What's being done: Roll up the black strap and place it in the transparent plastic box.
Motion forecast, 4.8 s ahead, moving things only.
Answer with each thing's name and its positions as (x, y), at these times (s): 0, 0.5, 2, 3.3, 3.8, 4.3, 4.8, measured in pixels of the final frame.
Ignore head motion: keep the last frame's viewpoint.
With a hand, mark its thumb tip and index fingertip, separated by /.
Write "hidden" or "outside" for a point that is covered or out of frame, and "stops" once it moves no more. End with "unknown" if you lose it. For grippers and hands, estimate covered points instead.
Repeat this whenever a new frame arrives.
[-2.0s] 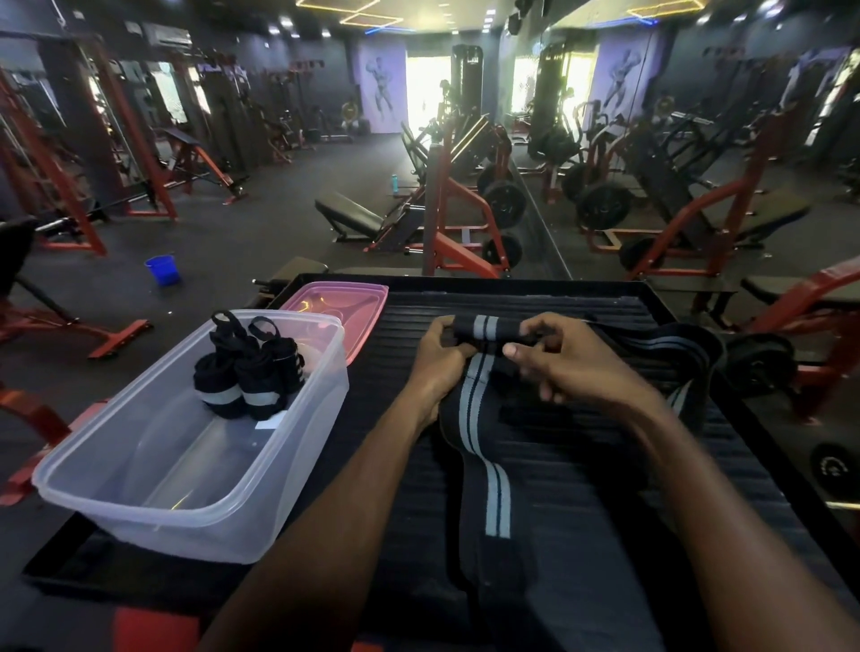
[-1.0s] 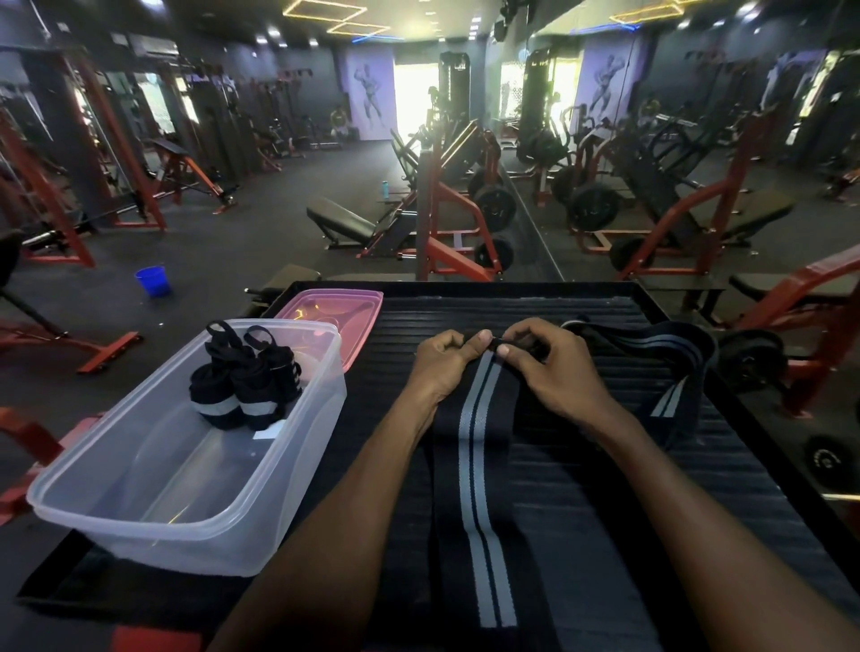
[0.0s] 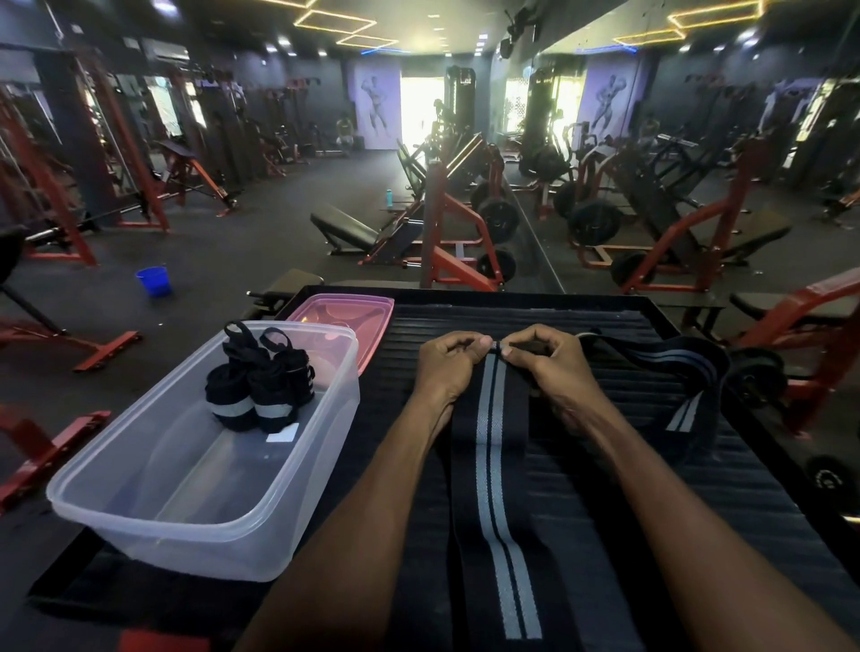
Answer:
black wrist strap with grey stripes: (490, 464) (495, 463) (499, 454) (492, 444) (494, 444) (498, 441) (492, 437)
left hand: (489, 345)/(490, 343) (493, 344)/(497, 349) (490, 340)/(493, 346) (471, 334)/(483, 341) (494, 342)/(490, 347) (491, 343)/(491, 345) (475, 339)/(484, 348)

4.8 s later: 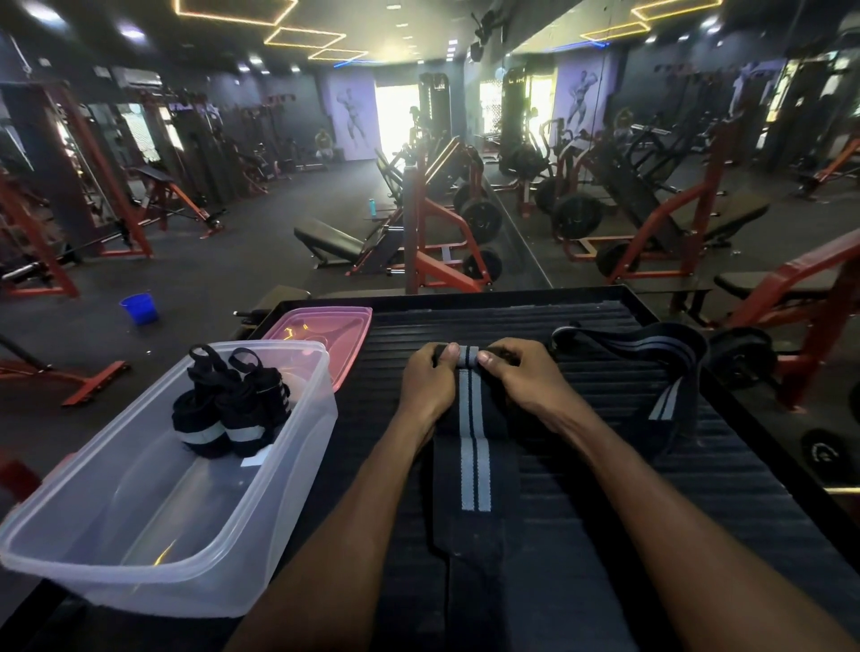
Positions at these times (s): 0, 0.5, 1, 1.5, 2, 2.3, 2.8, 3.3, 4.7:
black wrist strap with grey stripes: (474, 441) (470, 436) (474, 431) (474, 429) (475, 415) (480, 406) (479, 396) (475, 388) (466, 361)
left hand: (450, 342)/(460, 350) (451, 343)/(461, 351) (459, 350)/(468, 357) (461, 356)/(469, 359) (464, 361)/(467, 356) (469, 346)/(476, 360) (473, 349)/(477, 356) (465, 358)/(467, 351) (458, 360)/(462, 342)

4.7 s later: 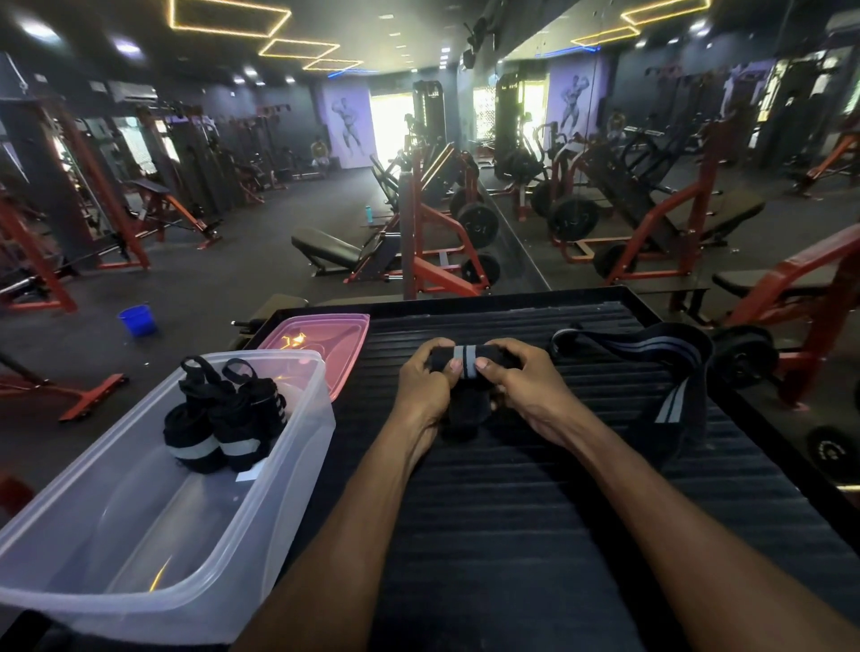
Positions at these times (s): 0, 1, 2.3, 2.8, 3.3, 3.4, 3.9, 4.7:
black wrist strap with grey stripes: (466, 367) (477, 363) (418, 356) (395, 375) (377, 395) stops
black wrist strap with grey stripes: (666, 358) (666, 358) (666, 358) (666, 358) (667, 363) (657, 362) (562, 398) (539, 454)
left hand: (458, 366)/(461, 348) (467, 391)/(474, 349) (431, 366)/(409, 340) (420, 377)/(372, 364) (495, 378)/(490, 377) (512, 381)/(506, 370) (500, 329)/(536, 345) (530, 347)/(532, 362)
right hand: (476, 362)/(474, 356) (479, 372)/(481, 359) (491, 365)/(496, 363) (515, 363)/(507, 365) (598, 355)/(602, 345) (587, 345)/(593, 337) (534, 315)/(523, 309) (530, 339)/(518, 344)

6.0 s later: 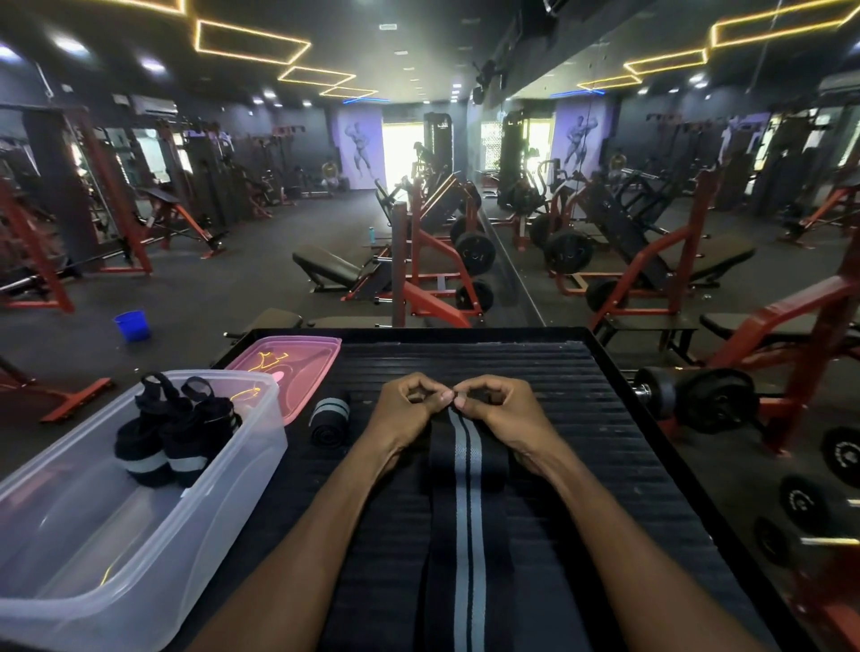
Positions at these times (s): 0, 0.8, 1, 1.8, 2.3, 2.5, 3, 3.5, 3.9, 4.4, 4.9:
black wrist strap with grey stripes: (469, 504) (466, 504) (467, 506) (473, 499) (480, 496) (484, 490) (481, 486) (466, 489) (472, 493) (486, 476) (463, 476)
left hand: (452, 397)/(451, 397) (457, 408)/(454, 399) (457, 401)/(457, 397) (457, 401)/(454, 388) (460, 405)/(453, 391) (470, 389)/(467, 403) (469, 394)/(468, 389) (461, 386)/(473, 392) (464, 386)/(467, 399) (460, 401)/(464, 391) (462, 399)/(461, 391)
right hand: (457, 404)/(455, 394) (461, 402)/(459, 401) (462, 402)/(462, 396) (468, 396)/(464, 390) (475, 388)/(469, 392) (477, 392)/(474, 387) (477, 384)/(473, 386) (474, 375)/(462, 395) (479, 379)/(473, 399) (471, 384)/(469, 388) (466, 388)/(467, 389)

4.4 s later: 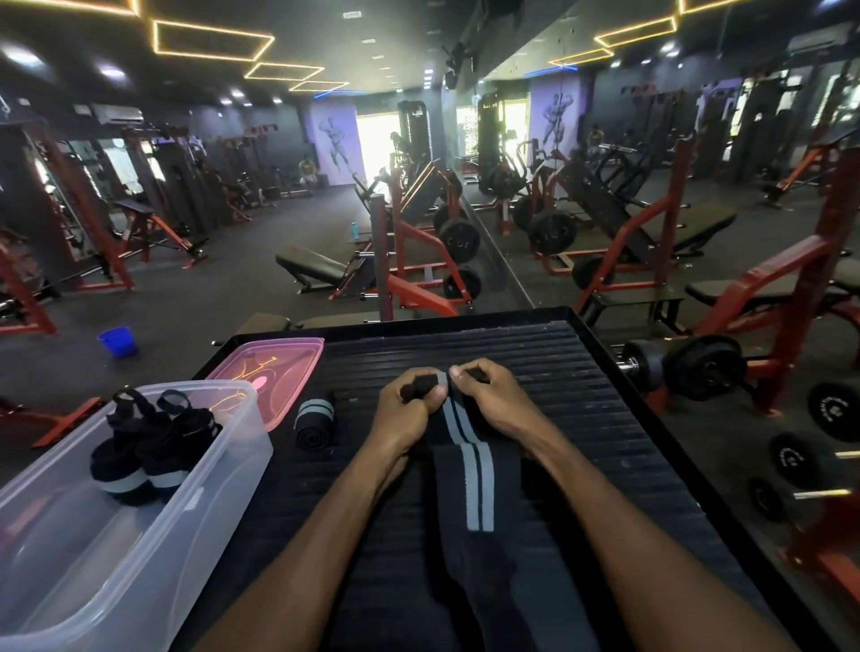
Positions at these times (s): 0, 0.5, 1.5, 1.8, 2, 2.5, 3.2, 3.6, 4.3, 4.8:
black wrist strap with grey stripes: (473, 464) (450, 466) (453, 439) (452, 431) (449, 422) (446, 417) (440, 392) (452, 390) stops
left hand: (443, 391)/(446, 380) (445, 389)/(443, 381) (440, 382)/(445, 383) (442, 384)/(446, 382) (438, 374)/(443, 387) (435, 394)/(443, 380) (437, 381)/(433, 373) (446, 382)/(446, 379) (443, 383)/(444, 379) (431, 405)/(418, 378)
right hand: (452, 373)/(451, 376) (448, 377)/(450, 378) (449, 380)/(449, 363) (455, 380)/(456, 369) (451, 394)/(446, 365) (450, 374)/(459, 378) (445, 393)/(448, 368) (450, 387)/(450, 369) (451, 390)/(453, 378) (437, 411)/(444, 397)

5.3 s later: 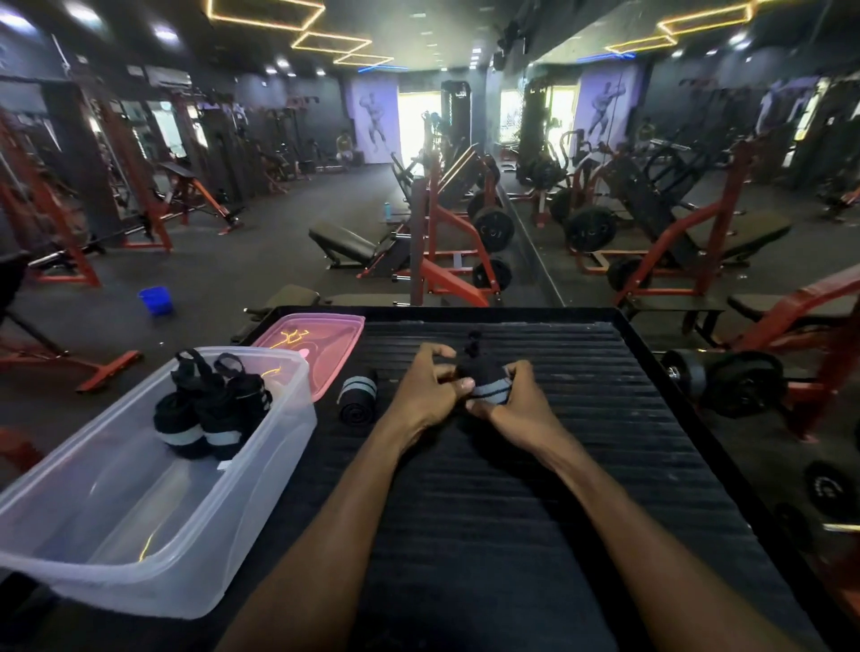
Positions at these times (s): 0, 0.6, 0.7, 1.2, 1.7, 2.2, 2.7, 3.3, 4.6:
black wrist strap with grey stripes: (357, 399) (357, 399) (357, 399) (357, 399) (357, 399) (357, 399) (357, 399) (354, 399) (202, 473)
black wrist strap with grey stripes: (485, 380) (465, 393) (453, 393) (332, 366) (150, 414) (132, 462) (138, 470) (154, 466) (146, 482)
left hand: (466, 386)/(455, 359) (430, 384)/(425, 374) (419, 386)/(417, 379) (228, 317)/(245, 329) (105, 402)/(109, 412) (110, 439)/(120, 411) (131, 418)/(122, 403) (150, 421)/(140, 422) (128, 438)/(130, 441)
right hand: (465, 401)/(491, 379) (428, 412)/(446, 394) (418, 416)/(430, 398) (330, 359)/(325, 353) (149, 420)/(148, 410) (132, 464)/(139, 444) (322, 321)/(310, 330) (328, 400)/(382, 354) (195, 465)/(203, 441)

